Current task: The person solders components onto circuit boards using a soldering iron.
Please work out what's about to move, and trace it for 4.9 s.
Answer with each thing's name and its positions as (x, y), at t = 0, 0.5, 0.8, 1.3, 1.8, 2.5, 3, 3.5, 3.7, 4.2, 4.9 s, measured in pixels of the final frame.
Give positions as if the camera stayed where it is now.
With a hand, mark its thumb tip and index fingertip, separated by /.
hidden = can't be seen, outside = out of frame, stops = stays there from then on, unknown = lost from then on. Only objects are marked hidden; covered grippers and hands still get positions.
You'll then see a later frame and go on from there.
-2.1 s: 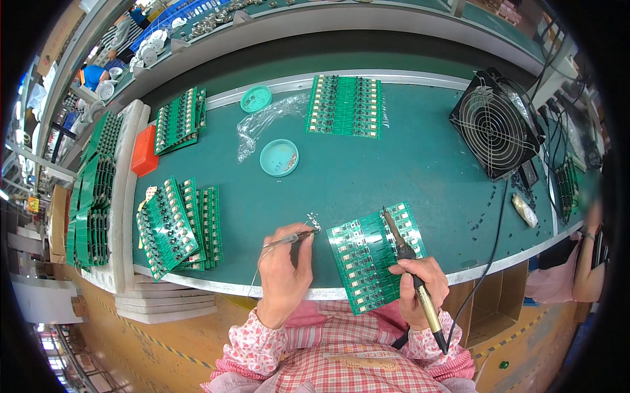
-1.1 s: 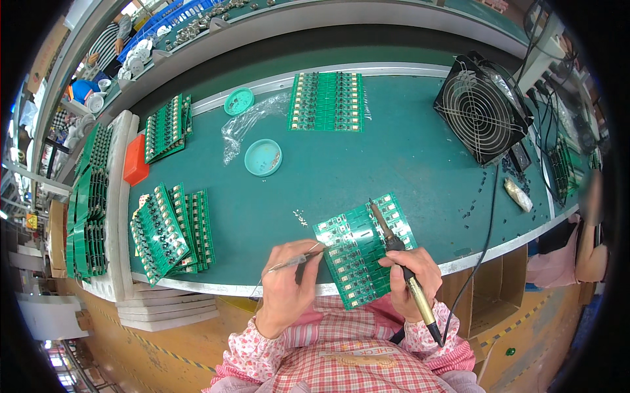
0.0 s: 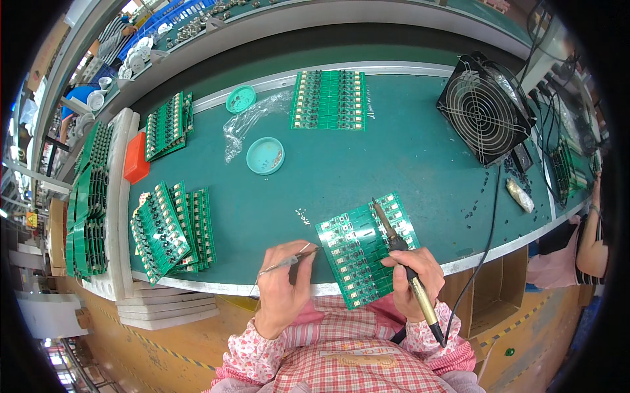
soldering iron: (407, 266) (407, 267) (407, 268) (409, 273) (410, 282) (403, 296) (400, 283) (396, 290) (395, 290) (411, 286) (356, 281)
metal tweezers: (290, 260) (302, 261) (305, 262) (309, 264) (311, 266) (312, 266) (313, 267) (314, 266) (314, 266) (313, 266) (323, 288)
thin solder wire: (262, 274) (271, 277) (272, 277) (275, 277) (277, 277) (278, 276) (278, 276) (279, 275) (279, 276) (278, 276) (280, 285)
left hand: (306, 257)/(308, 249) (319, 256)/(321, 247) (319, 257)/(322, 247) (320, 258)/(323, 247) (322, 260)/(327, 248) (323, 259)/(326, 250) (323, 262)/(327, 248) (323, 262)/(328, 249) (323, 261)/(328, 248) (322, 259)/(326, 250) (319, 287)/(328, 278)

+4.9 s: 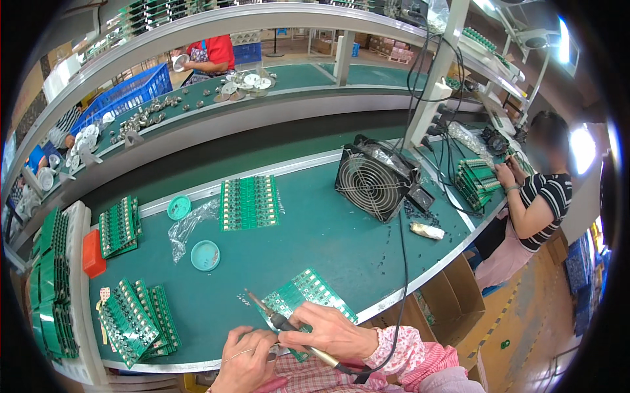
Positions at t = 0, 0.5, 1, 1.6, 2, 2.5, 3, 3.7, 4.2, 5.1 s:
soldering iron: (298, 337) (317, 307) (322, 298) (325, 298) (325, 299) (331, 302) (337, 305) (337, 307) (350, 330) (344, 331)
metal tweezers: (275, 350) (244, 332) (223, 313) (225, 319) (228, 319) (230, 319) (246, 329) (263, 328) stops
thin solder wire: (239, 354) (215, 348) (205, 333) (206, 335) (208, 335) (209, 335) (225, 342) (236, 343) stops
left hand: (272, 351)/(275, 340) (251, 336)/(247, 328) (239, 315)/(235, 307) (240, 318)/(238, 311) (241, 317)/(239, 310) (241, 318)/(240, 311) (260, 324)/(260, 317) (273, 324)/(274, 316) stops
right hand: (289, 346)/(288, 339) (301, 320)/(299, 309) (309, 311)/(304, 289) (313, 312)/(308, 293) (314, 312)/(309, 293) unknown

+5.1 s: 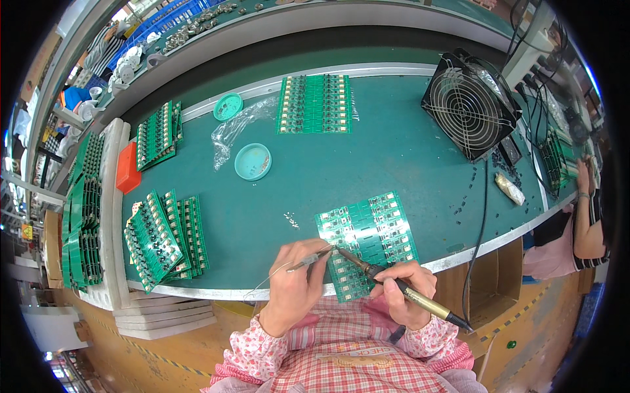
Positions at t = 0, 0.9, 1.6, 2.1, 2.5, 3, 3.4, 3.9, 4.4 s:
soldering iron: (400, 286) (408, 285) (382, 242) (390, 243) stops
metal tweezers: (309, 259) (310, 258) (264, 245) (267, 236) (266, 235) (267, 234) (267, 234) (291, 256) hidden
thin solder wire: (273, 272) (274, 272) (243, 262) (241, 258) (241, 258) (242, 258) (242, 256) (263, 267) hidden
green circuit board panel: (367, 246) (367, 246) (356, 236) stops
left hand: (321, 257)/(325, 246) (323, 256)/(326, 246) (282, 244)/(282, 237) (283, 236)/(280, 229) (282, 234)/(280, 229) (284, 233)/(281, 228) (283, 233)/(281, 227) (309, 254)/(311, 247) unknown
right hand: (380, 282)/(380, 275) (387, 284)/(387, 276) (360, 267)/(369, 230) (368, 260)/(378, 230) stops

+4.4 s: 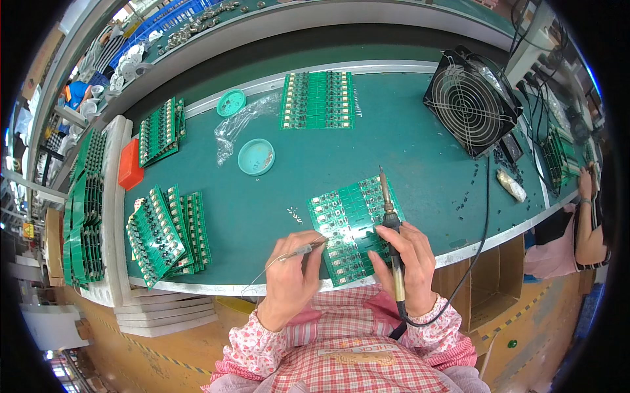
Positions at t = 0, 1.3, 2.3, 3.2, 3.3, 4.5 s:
soldering iron: (394, 243) (397, 282) (390, 281) (396, 261) (395, 259) (393, 277)
right hand: (372, 253)/(381, 227) (382, 285)/(383, 275) (367, 281)/(370, 274) (382, 268)/(383, 257) (382, 265)/(382, 253) (374, 273)/(373, 270)

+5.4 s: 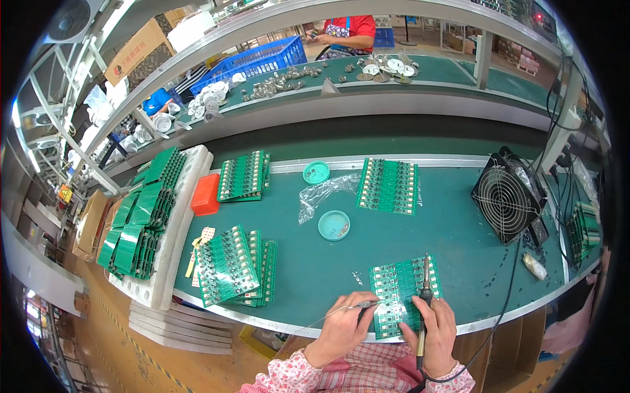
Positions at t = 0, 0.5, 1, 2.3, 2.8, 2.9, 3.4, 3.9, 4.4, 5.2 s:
soldering iron: (425, 310) (394, 308) (405, 309) (440, 305) (442, 310) (441, 314) (439, 315) (439, 330) (428, 341) (426, 336)
metal tweezers: (362, 306) (370, 324) (346, 324) (324, 273) (333, 296) (340, 306) (349, 308) stops
thin solder wire: (332, 311) (329, 322) hidden (301, 284) (308, 301) (315, 309) (320, 313) stops
left hand: (372, 308)/(374, 300) (362, 324)/(372, 311) (349, 331)/(356, 322) (340, 277)/(338, 272) (346, 296)/(350, 291) (353, 305)/(358, 300) (361, 308)/(367, 301) stops
right hand: (402, 327)/(416, 299) (380, 327)/(382, 317) (391, 323)/(392, 315) (421, 313)/(424, 304) (425, 311)/(431, 302) (426, 311)/(433, 303) (426, 312)/(431, 304) (424, 328)/(428, 320) (414, 345)/(419, 334) (410, 331)/(412, 326)

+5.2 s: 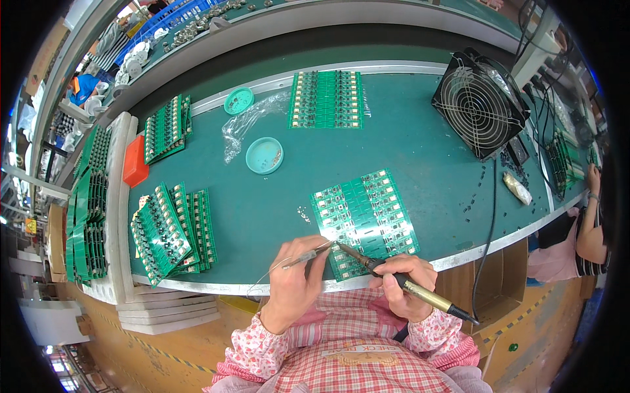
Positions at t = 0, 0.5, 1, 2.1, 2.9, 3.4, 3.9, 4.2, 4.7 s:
soldering iron: (402, 280) (400, 279) (391, 292) (397, 280) (392, 247) (400, 235) stops
metal tweezers: (308, 255) (311, 256) (312, 256) hidden (306, 254) (275, 230) (277, 230) stops
thin solder wire: (274, 268) (276, 267) (277, 266) hidden (272, 268) (248, 250) stops
right hand: (381, 276)/(382, 269) (372, 279)/(375, 270) (365, 285)/(369, 274) (373, 282)/(377, 274) (373, 264)/(377, 235) (381, 248)/(387, 221) (383, 252)/(388, 225) stops

